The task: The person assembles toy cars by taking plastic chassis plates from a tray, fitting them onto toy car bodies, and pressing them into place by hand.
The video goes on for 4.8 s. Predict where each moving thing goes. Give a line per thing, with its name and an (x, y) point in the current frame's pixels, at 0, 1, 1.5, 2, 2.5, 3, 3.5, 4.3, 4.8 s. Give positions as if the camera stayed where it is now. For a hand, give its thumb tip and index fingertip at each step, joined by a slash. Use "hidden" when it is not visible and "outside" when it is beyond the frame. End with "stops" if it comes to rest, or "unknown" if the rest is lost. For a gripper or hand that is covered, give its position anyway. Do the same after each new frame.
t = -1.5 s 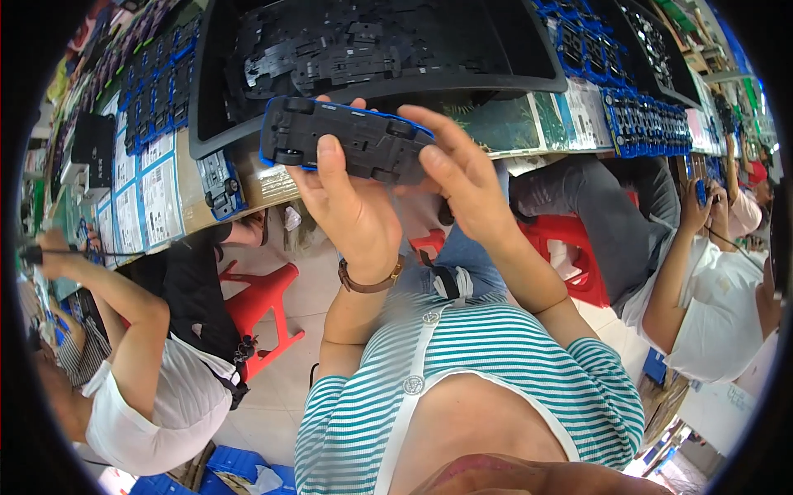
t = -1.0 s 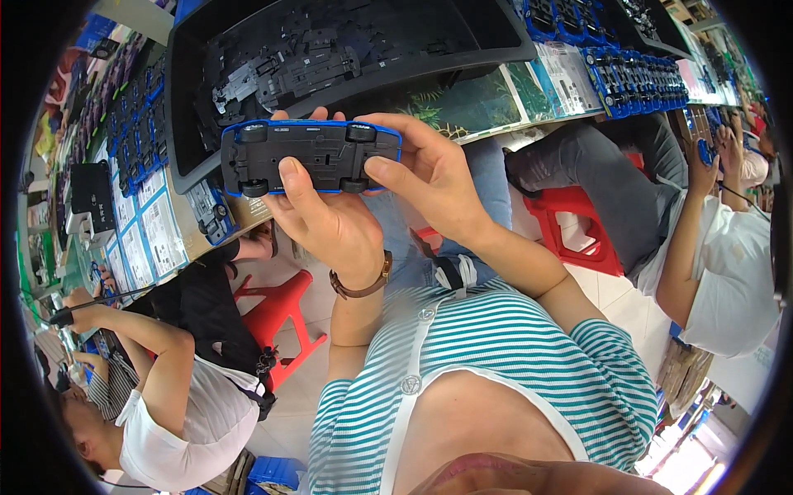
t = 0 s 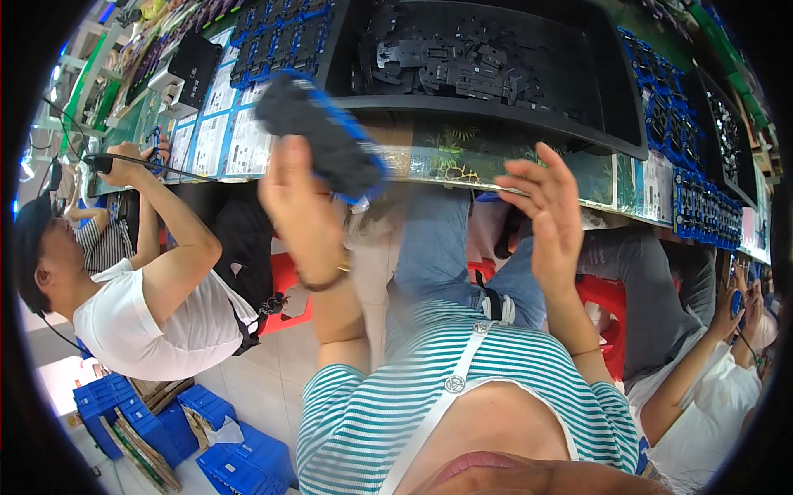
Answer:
blue toy car with black chassis: (322, 136) (319, 117) (318, 106) (318, 106) hidden hidden hidden hidden hidden
blue toy car body: hidden (685, 202) (548, 172) (437, 163) (439, 149) (472, 139) (468, 141) (443, 152) (463, 148)
black plastic chassis plate: hidden hidden hidden hidden (534, 24) (487, 129) (479, 139) (481, 154) (493, 152)
left hand: (305, 144)/(301, 128) (337, 121)/(345, 94) (511, 157)/(550, 130) (379, 155)/(414, 118) (372, 138)/(416, 102) (402, 135)/(448, 99) (485, 137)/(458, 96) (488, 154)/(446, 91) (476, 138)/(471, 102)
right hand: (535, 212)/(544, 149) (677, 228)/(681, 233) (604, 230)/(621, 224) (515, 61)/(494, 37) (572, 38)/(559, 9) (537, 159)/(545, 109) (517, 180)/(534, 125) (538, 173)/(526, 139) (538, 179)/(536, 141)

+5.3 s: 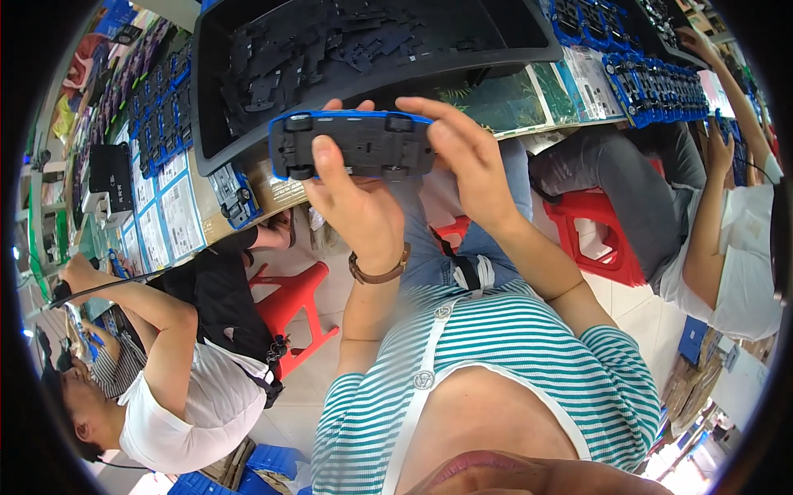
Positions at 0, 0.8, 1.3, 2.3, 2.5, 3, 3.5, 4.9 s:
blue toy car body: (353, 145) (348, 155) (358, 141) (348, 164) (354, 158) (363, 161) (360, 160) (347, 181)
black plastic chassis plate: (353, 147) (349, 159) (357, 143) (348, 167) (355, 162) (363, 165) (360, 162) (347, 184)
left hand: (318, 141)/(317, 113) (320, 156)/(313, 119) (320, 144)/(321, 112) (347, 153)/(313, 134) (351, 150)/(319, 129) (364, 156)/(331, 132) (349, 153)/(335, 137) (319, 188)/(306, 157)
right hand: (432, 128)/(403, 107) (422, 135)/(401, 110) (409, 144)/(402, 109) (409, 171)/(405, 117) (419, 148)/(408, 118) (423, 149)/(413, 125) (412, 156)/(404, 127) (413, 160)/(394, 137)

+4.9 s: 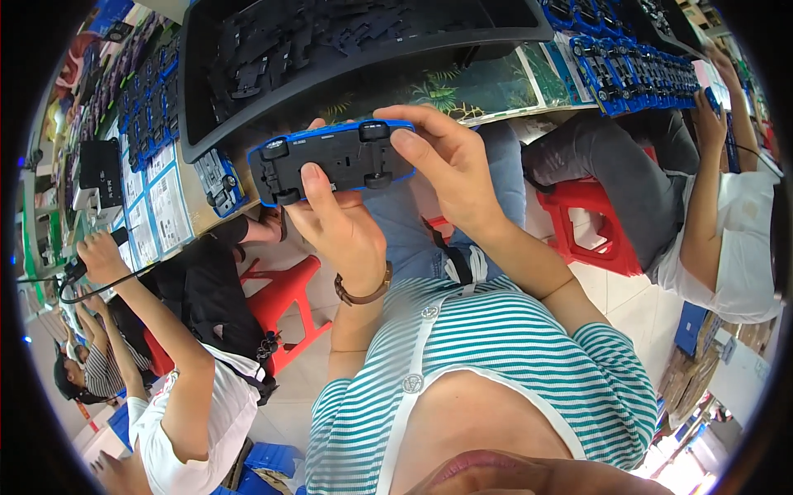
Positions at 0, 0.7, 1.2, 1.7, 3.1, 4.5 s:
blue toy car body: (332, 162) (358, 155) (367, 147) (372, 145) (371, 142) (360, 137)
black plastic chassis plate: (332, 165) (359, 159) (367, 149) (372, 148) (372, 145) (360, 134)
left hand: (303, 169)/(291, 140) (360, 157)/(319, 132) (357, 148)/(331, 121) (335, 150)/(327, 136) (348, 146)/(341, 129) (343, 122)/(351, 105)
right hand: (399, 138)/(381, 117) (419, 145)/(408, 113) (425, 144)/(417, 109) (428, 145)/(425, 107) (414, 137)/(413, 108) (402, 204)/(434, 139)

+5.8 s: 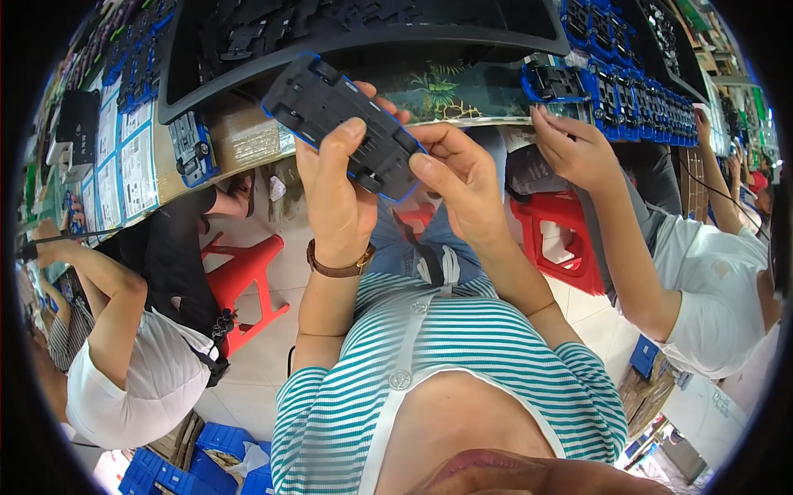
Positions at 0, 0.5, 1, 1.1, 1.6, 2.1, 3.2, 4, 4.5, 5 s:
blue toy car body: (344, 127) (358, 140) (352, 142) (351, 143) (349, 144) (350, 143) (361, 148) (351, 150) (341, 150) (341, 162)
black plastic chassis plate: (344, 127) (358, 142) (352, 144) (351, 144) (349, 146) (350, 144) (359, 150) (350, 153) (341, 155) (340, 167)
left hand: (353, 121)/(346, 89) (377, 133)/(365, 103) (348, 126)/(355, 107) (347, 126)/(353, 110) (358, 132)/(350, 115) (355, 133)/(349, 114) (371, 147)/(350, 117) (365, 154)/(336, 116) (349, 152)/(321, 112) (352, 162)/(314, 121)
right hand: (417, 164)/(408, 137) (425, 175)/(412, 140) (464, 145)/(408, 143) (452, 154)/(407, 144) (417, 166)/(405, 141) (417, 166)/(405, 143) (421, 173)/(414, 142) (415, 152)/(397, 113) (418, 154)/(401, 116) (412, 164)/(399, 130)

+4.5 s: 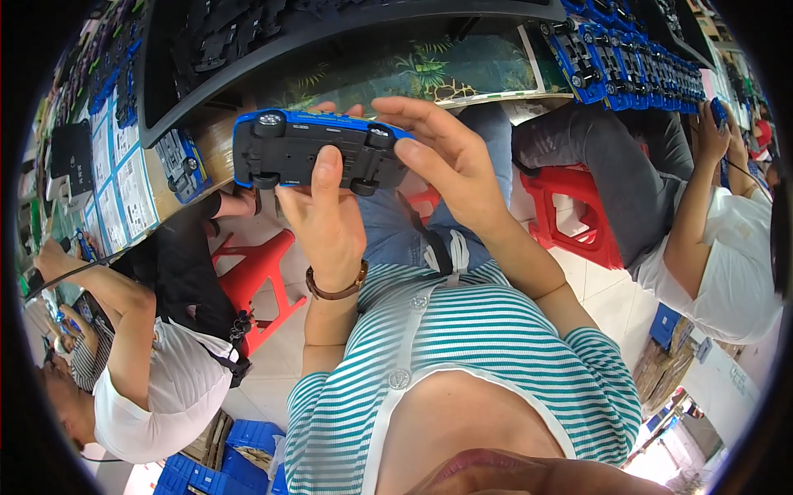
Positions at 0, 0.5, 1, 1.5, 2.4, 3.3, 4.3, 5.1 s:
blue toy car body: (322, 151) (322, 165) (337, 151) (345, 138) (286, 167) (288, 163) (169, 142) (146, 171)
black plastic chassis plate: (322, 156) (321, 170) (336, 154) (343, 143) (286, 170) (288, 163) (169, 141) (146, 170)
blue toy car body: hidden hidden hidden hidden hidden hidden (587, 75) (560, 96)
left hand: (330, 152)/(297, 112) (334, 163)/(291, 124) (349, 149)/(317, 117) (304, 156)/(288, 123) (272, 196)/(244, 167) (271, 188)/(245, 167) (147, 142)/(155, 145) (379, 161)/(409, 120)
right hand: (405, 146)/(383, 104) (400, 156)/(384, 120) (407, 154)/(394, 122) (403, 149)/(395, 115) (347, 180)/(336, 149) (365, 177)/(342, 152) (467, 163)/(444, 150) (551, 150)/(564, 147)

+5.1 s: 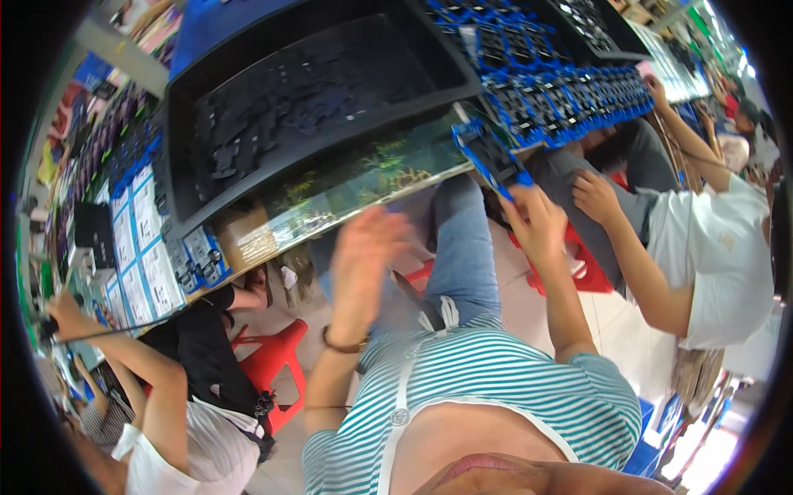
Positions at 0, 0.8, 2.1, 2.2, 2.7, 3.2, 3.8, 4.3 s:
blue toy car body: (492, 158) (290, 241) (282, 235) (283, 228) (283, 231) (279, 223) (288, 218) (295, 218)
black plastic chassis plate: hidden hidden (314, 76) (321, 65) (281, 181) (303, 213) stops
left hand: (361, 241)/(381, 208) (261, 256)/(283, 216) (248, 244)/(272, 204) (249, 238)/(275, 197) (245, 243)/(268, 196) (248, 249)/(274, 196) (282, 220)/(269, 195) (286, 221)/(260, 200)
right hand: (502, 203)/(512, 198) (286, 65)/(318, 46) (326, 87)/(356, 73) (340, 65)/(356, 51) (332, 203)/(309, 143) (345, 239)/(329, 198) (346, 234)/(353, 177) (351, 219)/(347, 187)

